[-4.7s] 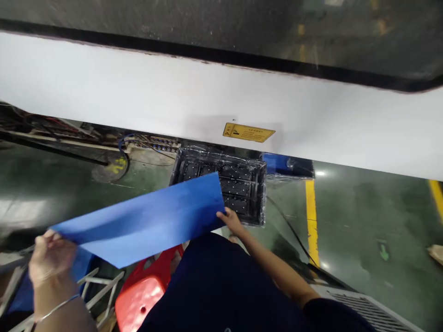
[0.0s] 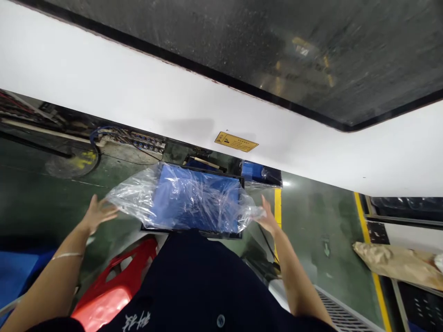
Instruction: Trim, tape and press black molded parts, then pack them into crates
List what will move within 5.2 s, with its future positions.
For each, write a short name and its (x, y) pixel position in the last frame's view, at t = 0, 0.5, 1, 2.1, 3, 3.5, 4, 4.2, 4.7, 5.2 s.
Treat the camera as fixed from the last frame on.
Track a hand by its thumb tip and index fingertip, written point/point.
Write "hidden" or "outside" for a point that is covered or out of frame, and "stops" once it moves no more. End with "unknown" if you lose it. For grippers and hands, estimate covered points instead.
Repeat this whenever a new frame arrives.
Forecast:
clear plastic liner bag: (192, 200) (197, 202) (206, 200) (205, 202) (204, 200) (200, 195) (200, 199) (203, 196) (204, 198) (200, 201)
left hand: (120, 205)/(123, 195) (196, 223)/(206, 215) (207, 200)/(207, 203) unknown
right hand: (250, 214)/(257, 195) (215, 209)/(215, 212) (215, 200)/(213, 203) (199, 203)/(198, 204) (205, 203)/(209, 203) (204, 194)/(204, 195) (203, 209)/(203, 214) (207, 195)/(205, 200) (200, 201)/(200, 202) unknown

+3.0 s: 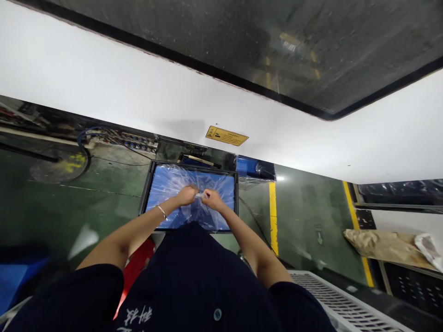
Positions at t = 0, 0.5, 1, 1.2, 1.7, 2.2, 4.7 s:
left hand: (197, 200)/(201, 199) (202, 182)/(198, 185) (201, 187)/(196, 190) (197, 186)/(194, 186) (200, 193)/(199, 194) (196, 199)/(194, 200) (198, 215)/(203, 188)
right hand: (200, 199)/(204, 198) (198, 191)/(198, 192) (198, 205)/(198, 210) (201, 191)/(200, 196) (194, 197)/(195, 198) unknown

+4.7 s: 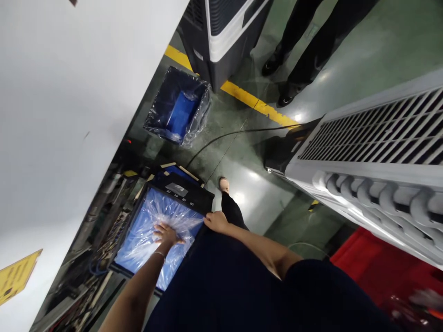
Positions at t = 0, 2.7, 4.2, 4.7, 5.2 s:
left hand: (183, 241)/(160, 223) outside outside outside unknown
right hand: (204, 219)/(208, 222) outside unknown

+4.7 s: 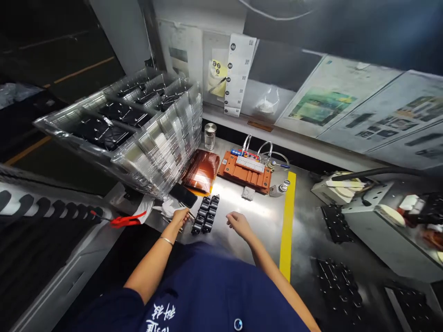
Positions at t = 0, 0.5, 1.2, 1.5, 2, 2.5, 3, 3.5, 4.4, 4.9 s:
slim metal utility knife: (187, 211) (214, 209) (251, 205) (263, 166) (230, 114) (228, 117) (229, 117) (227, 117) (236, 164) (180, 207)
long white strip of printed labels: (237, 76) (237, 76) (238, 78) (239, 82) (231, 81) (231, 83) (233, 81) (234, 81) (235, 72) (235, 72)
small white label: hidden hidden hidden hidden hidden hidden hidden hidden (193, 209) (180, 230)

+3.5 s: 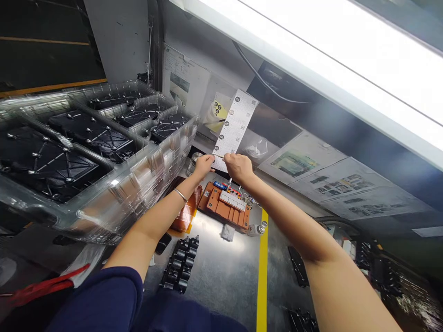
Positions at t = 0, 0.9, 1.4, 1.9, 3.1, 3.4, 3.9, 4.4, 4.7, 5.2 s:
slim metal utility knife: (221, 157) (222, 205) (143, 253) (146, 255) (144, 258) (144, 258) (144, 258) (144, 258) hidden hidden
small white label: hidden (164, 263) (139, 298) hidden (146, 273) (149, 289) (148, 298) outside outside hidden
piece of clear tape: hidden hidden hidden hidden (256, 149) (254, 149) (259, 146) (222, 189) outside hidden
left hand: (214, 157)/(216, 160) (159, 253)/(159, 257) (129, 287)/(133, 293) unknown
right hand: (227, 160)/(229, 162) (220, 217)/(222, 222) (139, 275)/(137, 270) (143, 262)/(144, 259) (259, 152)/(258, 152) (257, 153)/(256, 151) (264, 147)/(261, 146) (228, 189)/(226, 190) outside unknown

